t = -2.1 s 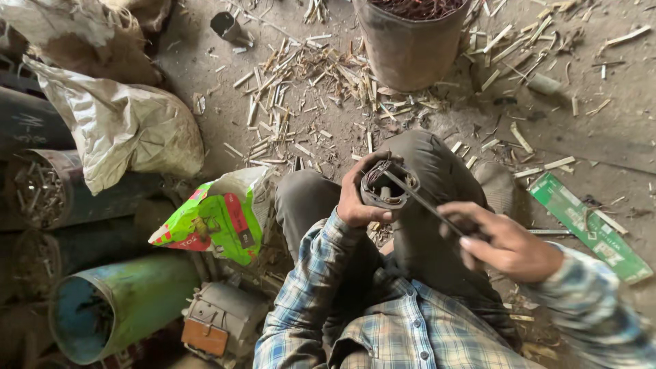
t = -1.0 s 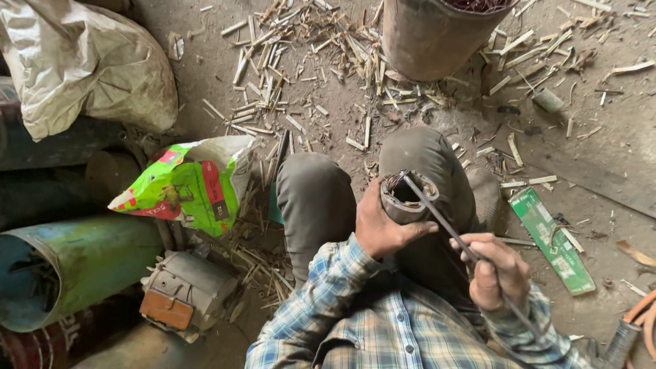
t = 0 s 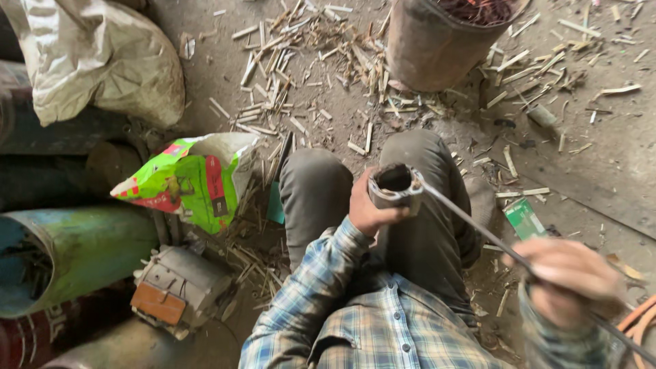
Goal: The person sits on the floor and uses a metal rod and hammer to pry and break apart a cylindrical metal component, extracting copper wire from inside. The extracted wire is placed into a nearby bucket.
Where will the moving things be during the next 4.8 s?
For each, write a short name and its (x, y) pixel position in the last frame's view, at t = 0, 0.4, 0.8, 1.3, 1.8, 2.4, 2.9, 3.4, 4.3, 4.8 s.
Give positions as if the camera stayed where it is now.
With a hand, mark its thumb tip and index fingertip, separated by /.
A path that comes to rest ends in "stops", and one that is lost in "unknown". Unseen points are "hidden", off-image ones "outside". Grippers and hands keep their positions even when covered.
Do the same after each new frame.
cylindrical metal motor stator with copper windings: (396, 190) (402, 234) (424, 257) (432, 258) (433, 256) (435, 259) (432, 260) (440, 258) (444, 260) (447, 267)
long metal rod with socket end: (533, 269) (582, 263) (603, 249) (597, 258) (586, 261) (583, 273) (517, 219) (568, 261) (503, 257) (505, 289)
left hand: (407, 212)/(398, 171) (392, 261)/(407, 212) (408, 286)/(430, 239) (421, 285)/(435, 238) (422, 285)/(438, 237) (431, 284)/(438, 239) (423, 284)/(436, 241) (440, 283)/(440, 232) (444, 281)/(444, 237) (444, 286)/(446, 243)
right hand: (533, 261)/(530, 256) (619, 280)/(616, 279) outside outside outside/(648, 263) outside/(648, 285) (556, 187)/(533, 193) (652, 233)/(639, 232) (481, 262)/(485, 262) (477, 287)/(480, 286)

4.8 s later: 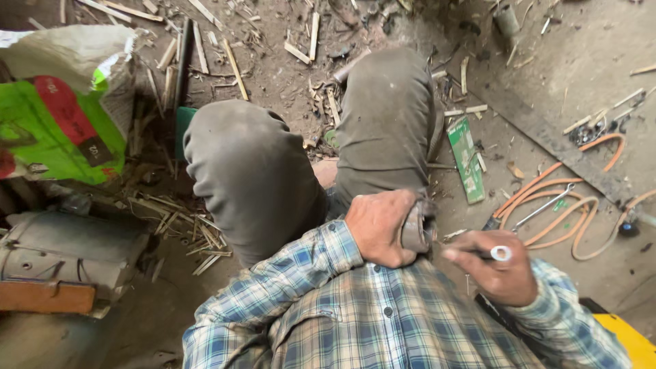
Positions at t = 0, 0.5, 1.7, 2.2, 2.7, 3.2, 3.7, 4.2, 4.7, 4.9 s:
cylindrical metal motor stator with copper windings: (417, 227) (419, 227) (427, 177) (449, 214) (441, 177) (423, 184) (413, 192) (408, 197) (396, 203) (386, 211)
long metal rod with socket end: (479, 253) (488, 252) (501, 151) (519, 169) (475, 182) (465, 187) (448, 198) (443, 205) (424, 208) (420, 215)
left hand: (412, 246)/(418, 198) (411, 248)/(426, 198) (399, 155)/(425, 173) (423, 179)/(448, 210) (397, 161)/(422, 213) (388, 175)/(382, 186) (402, 236)/(400, 189) (401, 228)/(403, 202) (396, 240)/(384, 192) (398, 250)/(381, 173)
right hand: (450, 250)/(452, 247) (467, 239)/(469, 236) (486, 153)/(470, 159) (491, 181)/(485, 178) (454, 173)/(442, 162) (439, 187)/(429, 175) (433, 196)/(427, 193) (421, 213)/(422, 199) (409, 217)/(410, 208) (414, 223)/(410, 211)

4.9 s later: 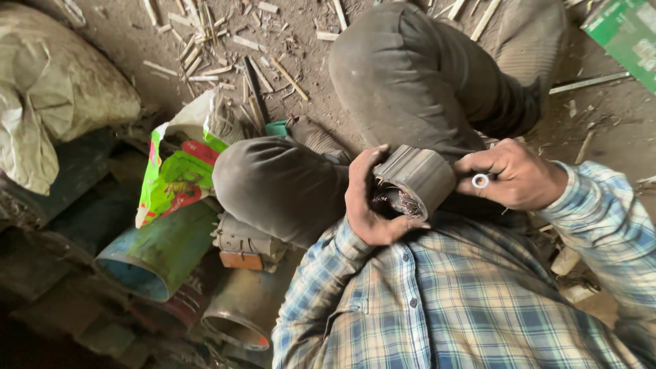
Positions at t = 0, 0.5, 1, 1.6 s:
cylindrical metal motor stator with copper windings: (412, 184) (411, 176) (408, 172) (363, 144)
long metal rod with socket end: (473, 178) (502, 126) (486, 133) (546, 107)
left hand: (423, 223)/(376, 153) (421, 213)/(381, 142) (427, 196)/(387, 139) (391, 161)/(344, 157)
right hand: (466, 189)/(459, 177) (474, 135)/(462, 141) (460, 141)/(457, 139) (556, 118)/(567, 112)

